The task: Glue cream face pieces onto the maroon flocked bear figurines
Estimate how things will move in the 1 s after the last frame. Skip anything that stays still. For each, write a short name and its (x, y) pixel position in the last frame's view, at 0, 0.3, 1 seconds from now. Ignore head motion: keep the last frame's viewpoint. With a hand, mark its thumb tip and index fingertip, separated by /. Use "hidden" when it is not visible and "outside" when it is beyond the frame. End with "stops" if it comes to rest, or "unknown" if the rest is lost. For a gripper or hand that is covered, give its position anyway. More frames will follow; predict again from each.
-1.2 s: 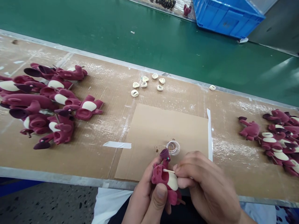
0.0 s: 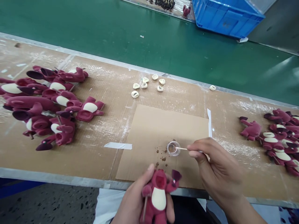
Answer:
maroon flocked bear figurine: (158, 198) (167, 196) (169, 188)
cotton swab: (188, 149) (183, 148) (189, 160)
left hand: (156, 163)/(174, 208) (167, 162)/(182, 204) (165, 162)/(185, 193)
right hand: (191, 151)/(188, 153) (183, 148)/(180, 148) (191, 157)/(189, 162)

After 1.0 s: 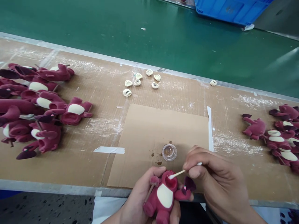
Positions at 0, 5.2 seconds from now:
maroon flocked bear figurine: (164, 197) outside
cotton swab: (185, 170) (169, 152)
right hand: (188, 166)/(186, 173) outside

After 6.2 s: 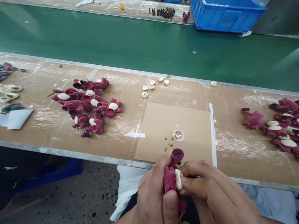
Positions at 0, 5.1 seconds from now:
right hand: (185, 188)/(180, 188) (173, 130)/(172, 129)

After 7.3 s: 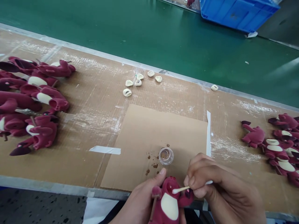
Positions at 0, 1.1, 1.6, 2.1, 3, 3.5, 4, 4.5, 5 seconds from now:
maroon flocked bear figurine: (168, 205) hidden hidden (148, 201) hidden hidden outside (156, 218) (157, 222)
cotton swab: (192, 187) (182, 206) (176, 164) (179, 161) (166, 195) (164, 208) (175, 158) (179, 155) (180, 197)
right hand: (195, 186)/(192, 193) outside (173, 172)/(168, 168) (180, 164)/(175, 164) (174, 202)/(164, 215) outside (179, 158)/(174, 161) (181, 155)/(177, 157) (180, 195)/(181, 208)

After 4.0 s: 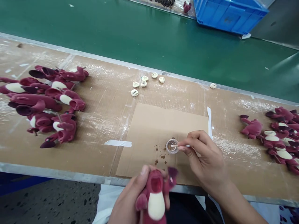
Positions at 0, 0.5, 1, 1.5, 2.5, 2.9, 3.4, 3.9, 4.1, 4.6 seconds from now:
maroon flocked bear figurine: (156, 202) (167, 195) (168, 194) (170, 208) outside (134, 223) (109, 217) (82, 211) (108, 214) outside
cotton swab: (180, 146) (184, 144) (186, 176) (187, 188) (187, 155) (173, 141) stops
cream face piece: (162, 80) (162, 80) (162, 80) (162, 80) (162, 80) (162, 80) (161, 86) (160, 88) (161, 83) outside
left hand: (158, 164)/(169, 186) (170, 166)/(178, 188) (177, 164)/(178, 183) (178, 172)/(175, 184) (162, 180)/(170, 217) unknown
right hand: (184, 144)/(180, 147) (185, 142)/(182, 144) (187, 170)/(188, 178) (189, 180)/(191, 191) (186, 158)/(184, 162) (179, 100)/(178, 101) (158, 83)/(163, 84) (157, 90)/(160, 88) (158, 89)/(161, 86) unknown

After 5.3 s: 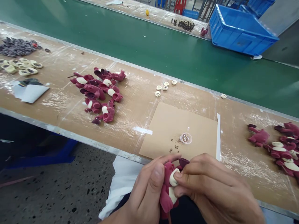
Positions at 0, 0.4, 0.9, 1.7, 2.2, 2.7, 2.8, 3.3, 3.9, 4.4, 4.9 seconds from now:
maroon flocked bear figurine: (168, 190) (172, 192) (176, 190) (178, 193) (182, 179) (185, 172) (192, 174) (190, 168) (190, 178) (197, 180) (195, 183)
cream face piece: (174, 178) (177, 181) (182, 179) (184, 182) (184, 169) (176, 182) (177, 180) (183, 171) (194, 180) (205, 185) (202, 186)
left hand: (162, 165)/(172, 158) (167, 167)/(175, 159) (172, 168)/(181, 161) (169, 168)/(178, 161) (178, 166)/(183, 154) unknown
right hand: (181, 185)/(177, 183) (189, 184)/(178, 186) (194, 186)/(183, 183) (198, 181)/(186, 184) (198, 186)/(181, 176) (186, 182)/(180, 151) (186, 183)/(182, 153) (187, 173)/(185, 158) (195, 183)/(193, 165) (216, 202)/(202, 173) (204, 192)/(200, 172)

